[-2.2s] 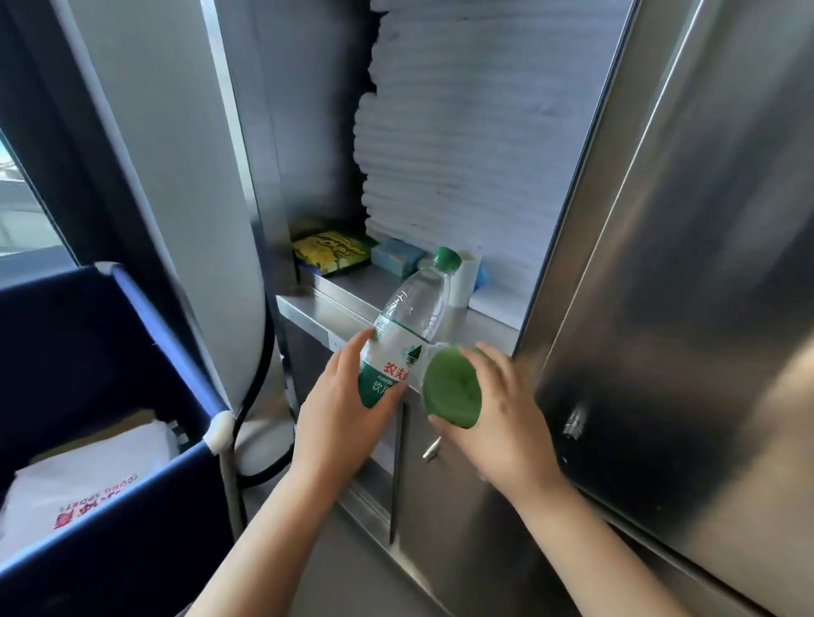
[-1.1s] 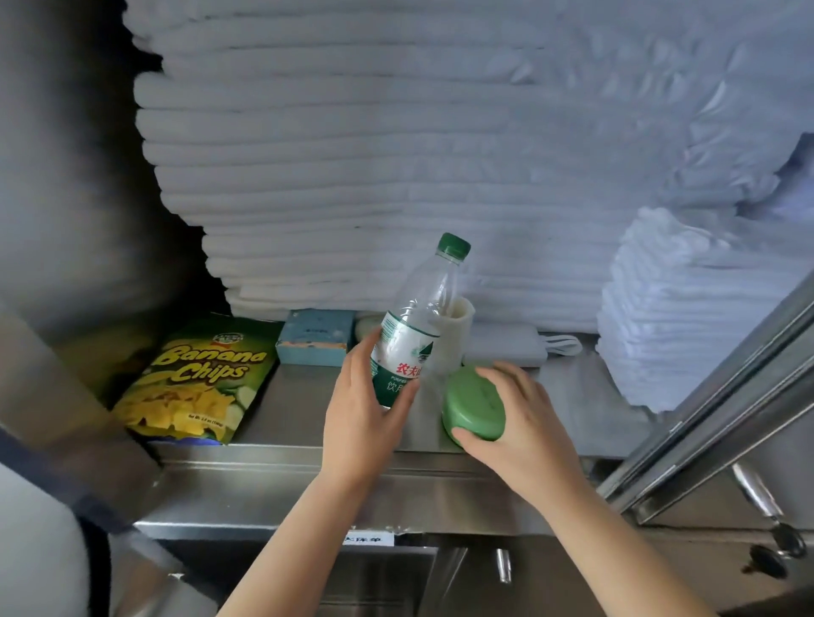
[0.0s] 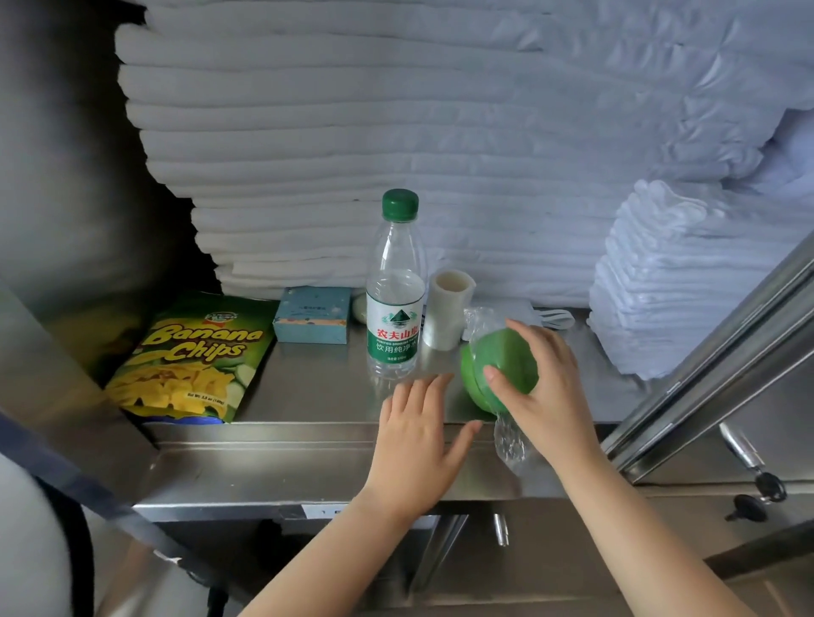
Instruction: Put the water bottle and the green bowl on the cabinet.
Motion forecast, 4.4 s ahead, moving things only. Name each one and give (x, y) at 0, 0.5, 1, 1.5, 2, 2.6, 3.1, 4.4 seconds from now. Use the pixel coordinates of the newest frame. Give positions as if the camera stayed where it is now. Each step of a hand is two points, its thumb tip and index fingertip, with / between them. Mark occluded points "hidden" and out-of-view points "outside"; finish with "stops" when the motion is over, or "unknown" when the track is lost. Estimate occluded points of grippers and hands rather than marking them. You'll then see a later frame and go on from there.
green bowl in plastic wrap: (497, 369) (504, 373) (499, 366) (497, 365) (490, 368) (499, 377) (500, 379) (502, 386)
left hand: (476, 418)/(447, 375) (509, 419)/(477, 350) (479, 408)/(487, 346) (479, 404)/(484, 358) (456, 396)/(457, 392) (468, 396)/(464, 392) (450, 397)/(464, 386) (483, 362)/(481, 347)
right hand: (485, 368)/(505, 322) (504, 373)/(534, 330) (521, 376)/(535, 334) (523, 377)/(533, 336) (506, 382)/(492, 367) (505, 398)/(503, 381) (506, 399)/(504, 383) (515, 379)/(524, 387)

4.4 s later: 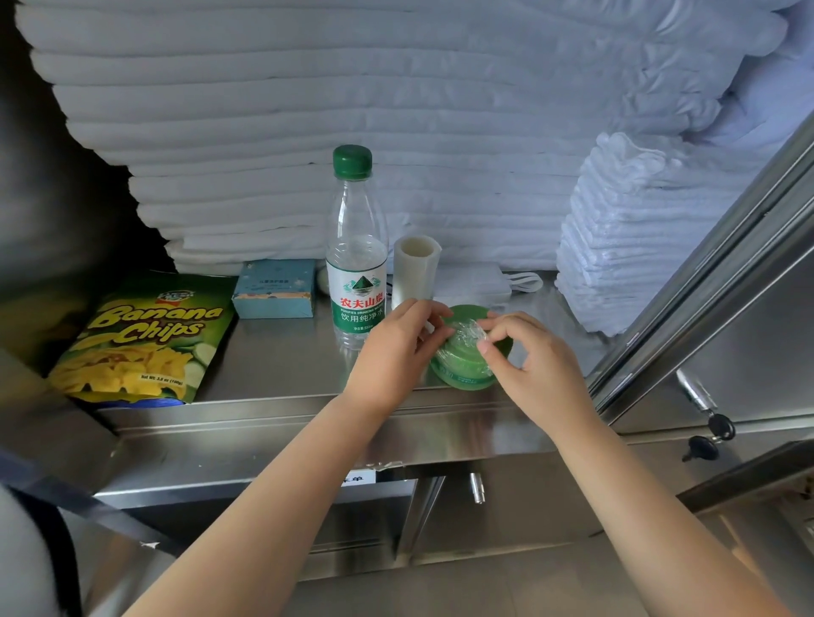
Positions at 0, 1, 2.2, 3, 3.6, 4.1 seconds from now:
green bowl in plastic wrap: (468, 349) (478, 348) (526, 326) (549, 303) (551, 293) (546, 298)
left hand: (449, 327)/(447, 312) (469, 329)/(456, 306) (509, 329)/(525, 307) (532, 311)/(547, 286) (529, 306)/(545, 273) (447, 370)/(455, 342)
right hand: (481, 341)/(489, 349) (504, 335)/(494, 333) (538, 333)/(535, 314) (536, 356)/(548, 293) (528, 358)/(540, 301) (490, 362)/(482, 343)

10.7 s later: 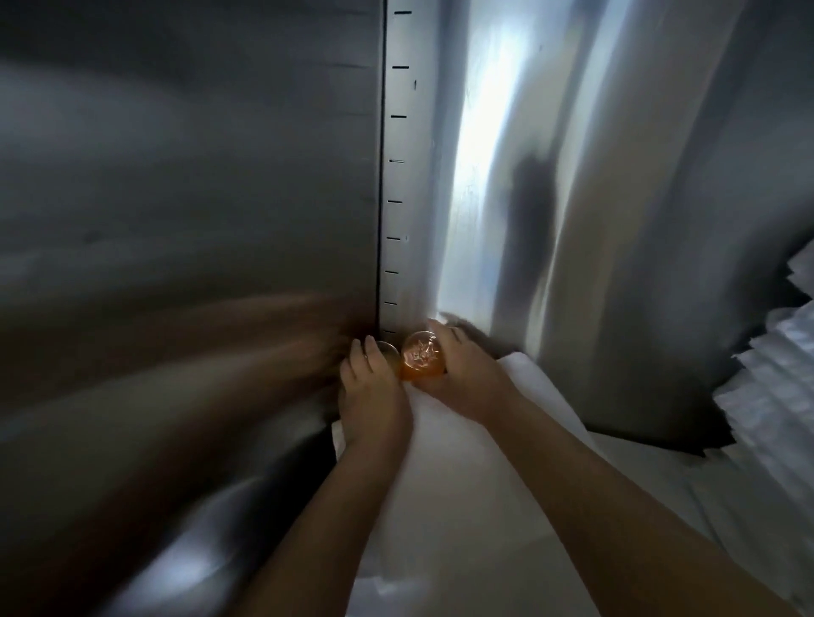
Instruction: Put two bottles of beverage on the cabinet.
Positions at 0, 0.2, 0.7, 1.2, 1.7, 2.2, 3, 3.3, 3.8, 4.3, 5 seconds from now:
yellow juice bottle: (387, 360) (391, 353) (403, 346) (435, 282) (451, 342) (437, 364) (428, 371) (418, 381) hidden hidden hidden
orange juice bottle: (422, 356) (428, 349) (448, 337) (510, 262) (511, 340) (487, 343) (521, 362) (581, 396) hidden hidden hidden
left hand: (386, 372)/(361, 331) (380, 359)/(363, 320) (396, 359)/(391, 319) (430, 287)/(419, 233) (460, 332)/(431, 289) (469, 394)/(413, 344) (461, 417)/(406, 359) (478, 474)/(368, 354) unknown
right hand: (406, 373)/(425, 318) (415, 360)/(429, 327) (448, 336)/(475, 296) (525, 248)/(549, 222) (499, 320)/(531, 274) (469, 383)/(494, 347) (504, 390)/(535, 366) (542, 455)/(623, 368) unknown

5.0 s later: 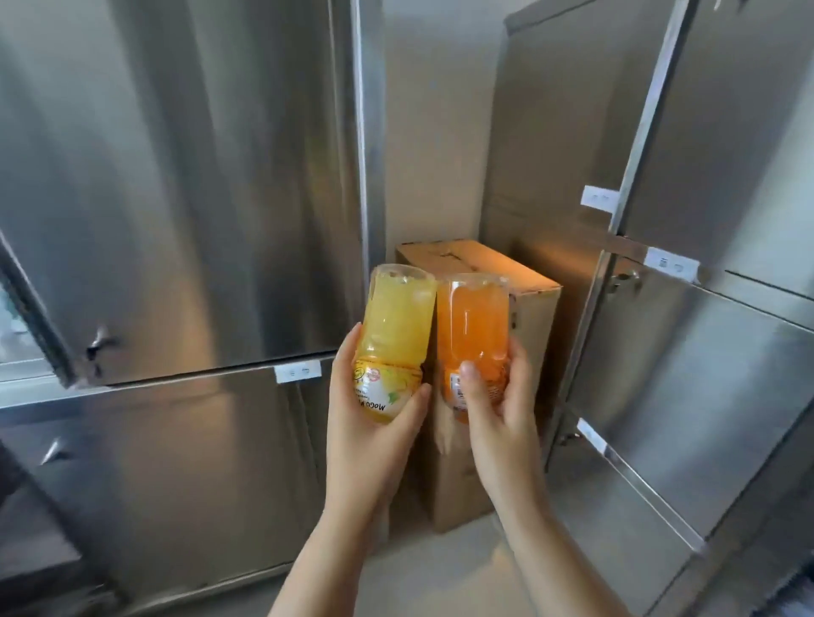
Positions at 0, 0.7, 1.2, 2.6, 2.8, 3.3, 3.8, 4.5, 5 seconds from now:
yellow juice bottle: (393, 340) outside outside outside outside outside outside outside outside
orange juice bottle: (473, 340) outside outside outside outside outside outside outside outside
left hand: (433, 388)/(371, 323) outside outside outside outside outside outside outside outside
right hand: (467, 366)/(491, 329) outside outside outside outside outside outside outside outside

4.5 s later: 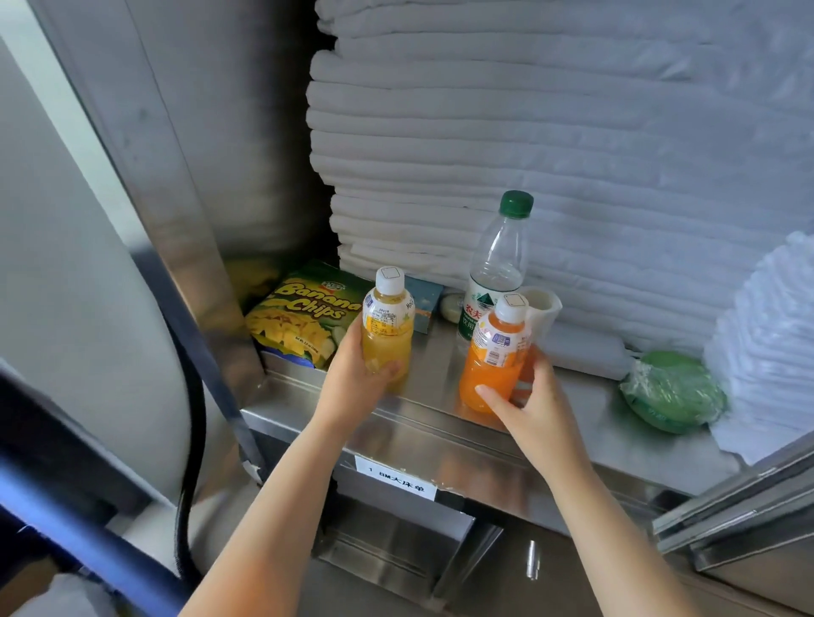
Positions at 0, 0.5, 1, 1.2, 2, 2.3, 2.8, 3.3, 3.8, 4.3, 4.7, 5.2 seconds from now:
yellow juice bottle: (387, 331) (390, 335) (388, 329) (393, 329) (396, 331) (394, 333) (400, 329) (416, 324) (415, 325) (414, 326) (380, 308) (370, 298)
left hand: (401, 362)/(378, 315) (405, 364)/(378, 325) (399, 364)/(371, 321) (405, 365)/(374, 322) (403, 379)/(376, 338) (403, 372)/(374, 343) (408, 368)/(380, 331) (404, 371)/(388, 340) (416, 370)/(391, 343) (424, 372)/(385, 341) (388, 351)/(360, 338) (395, 372)/(360, 325)
right hand: (475, 389)/(508, 343) (492, 393)/(524, 368) (493, 369)/(497, 364) (506, 374)/(520, 365) (389, 277)/(406, 255) (383, 281)/(397, 275) (409, 285)/(394, 269) (427, 283)/(410, 264) (415, 278)/(416, 265) (421, 288)/(407, 266) (380, 270)/(373, 248) (372, 262)/(368, 238)

